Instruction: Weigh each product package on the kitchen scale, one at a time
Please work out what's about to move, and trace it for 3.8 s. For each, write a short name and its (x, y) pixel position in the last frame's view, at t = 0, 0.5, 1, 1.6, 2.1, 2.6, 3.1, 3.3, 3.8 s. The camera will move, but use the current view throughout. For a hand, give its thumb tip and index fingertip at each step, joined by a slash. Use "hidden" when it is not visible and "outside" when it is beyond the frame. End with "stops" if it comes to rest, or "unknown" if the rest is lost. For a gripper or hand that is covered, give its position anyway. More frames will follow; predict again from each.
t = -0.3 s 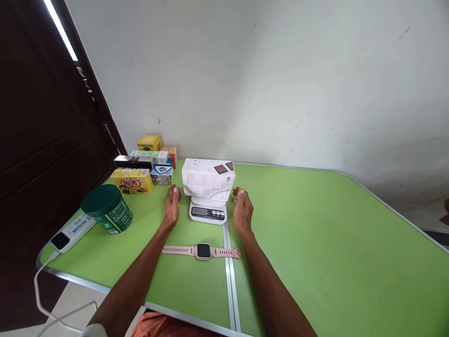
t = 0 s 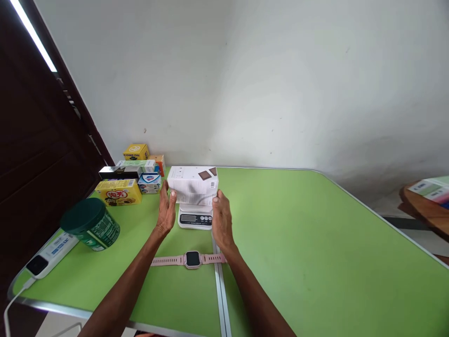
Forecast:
large white product box: (193, 184) (245, 182) (277, 182) (266, 164) stops
green lidded tub: (91, 224) (91, 224) (91, 224) (91, 224) (91, 224) (91, 224) (91, 224) (99, 222) (160, 188)
left hand: (172, 191)/(167, 179) (237, 193)/(223, 177) (277, 187)/(253, 174) (272, 188)/(251, 182) (284, 199)/(257, 188) (208, 186)/(197, 171) (103, 218)/(57, 219) (115, 226)/(91, 227) (171, 202)/(149, 191)
right hand: (215, 198)/(215, 188) (264, 193)/(265, 186) (262, 191)/(299, 193) (259, 175)/(285, 176) (258, 180)/(276, 179) (244, 193)/(251, 188) (117, 238)/(127, 209) (107, 248)/(114, 218) (163, 211)/(170, 190)

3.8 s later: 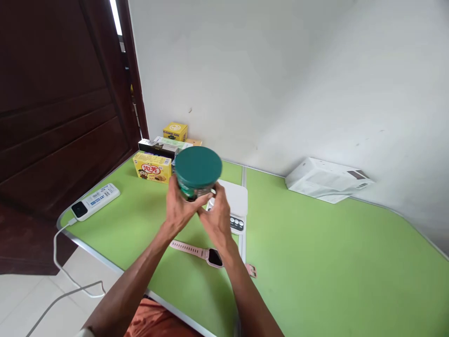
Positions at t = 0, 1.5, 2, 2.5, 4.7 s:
green lidded tub: (197, 173) (242, 183) (242, 183) (242, 183) (380, 207)
right hand: (195, 198)/(208, 178) (264, 203)/(256, 198) (264, 203)/(254, 197) (257, 203)/(259, 195) (333, 205)/(369, 218)

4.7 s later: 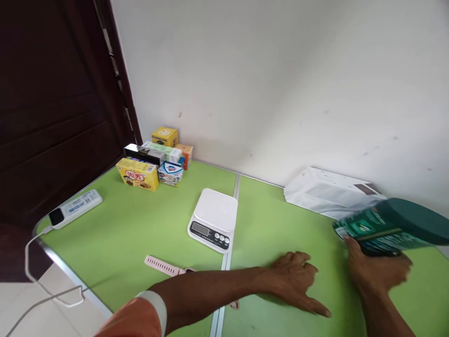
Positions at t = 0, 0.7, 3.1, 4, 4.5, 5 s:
yellow snack box with red logo: (138, 174) (138, 174) (138, 174) (138, 174) (138, 174) (224, 202)
left hand: (343, 328)/(313, 271) (179, 174)/(151, 155) (179, 191)/(187, 190) (184, 194)/(192, 202) (186, 194)/(194, 202) (191, 200)/(193, 190)
right hand: (335, 221)/(378, 239) (315, 269)/(345, 286) (262, 230)/(259, 219) (252, 228)/(243, 219) (251, 228)/(242, 220) (245, 229)/(252, 213)

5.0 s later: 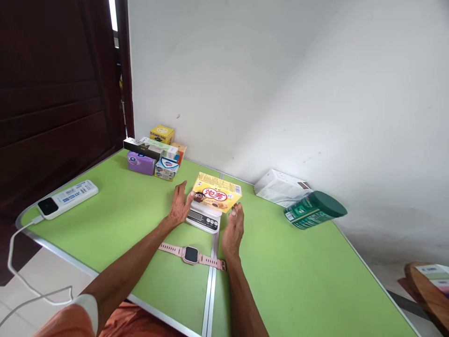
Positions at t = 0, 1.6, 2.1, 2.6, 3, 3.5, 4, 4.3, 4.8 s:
yellow snack box with red logo: (215, 193) (286, 201) (288, 196) (280, 196) stops
long black and white box: (142, 149) (142, 149) (142, 149) (142, 149) (142, 149) (146, 150) (158, 148) (203, 174) (210, 196)
left hand: (192, 190)/(190, 183) (286, 218)/(267, 197) (282, 197)/(269, 184) (294, 208)/(271, 180) (154, 152)/(143, 145) (124, 138)/(124, 141) (142, 134)/(141, 134) (191, 166)/(185, 158) (195, 188)/(190, 181)

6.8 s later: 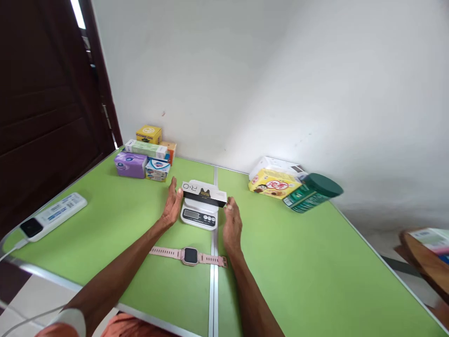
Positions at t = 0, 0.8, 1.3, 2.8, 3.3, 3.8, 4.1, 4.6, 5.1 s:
long black and white box: (204, 194) (260, 201) (306, 230) (310, 218) stops
white and blue soap box: (157, 169) (157, 169) (157, 169) (157, 169) (157, 169) (160, 171) (156, 189) (151, 203) (197, 189)
left hand: (180, 186)/(176, 178) (252, 196)/(236, 185) (300, 234)/(281, 208) unknown
right hand: (229, 205)/(228, 196) (294, 214)/(283, 204) (319, 231)/(340, 242) (250, 216)/(254, 206) (161, 166)/(173, 163) unknown

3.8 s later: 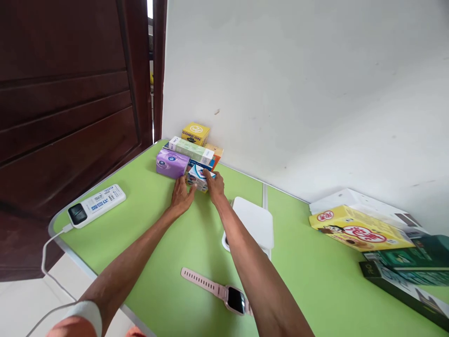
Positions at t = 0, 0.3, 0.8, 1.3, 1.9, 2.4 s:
white and blue soap box: (200, 177) (194, 198) (189, 214) (251, 215) (257, 215) (257, 215)
left hand: (194, 186)/(189, 179) (190, 209)/(183, 194) (182, 230)/(182, 211) (240, 231)/(233, 209) (247, 219)/(237, 194) (207, 185)/(212, 190)

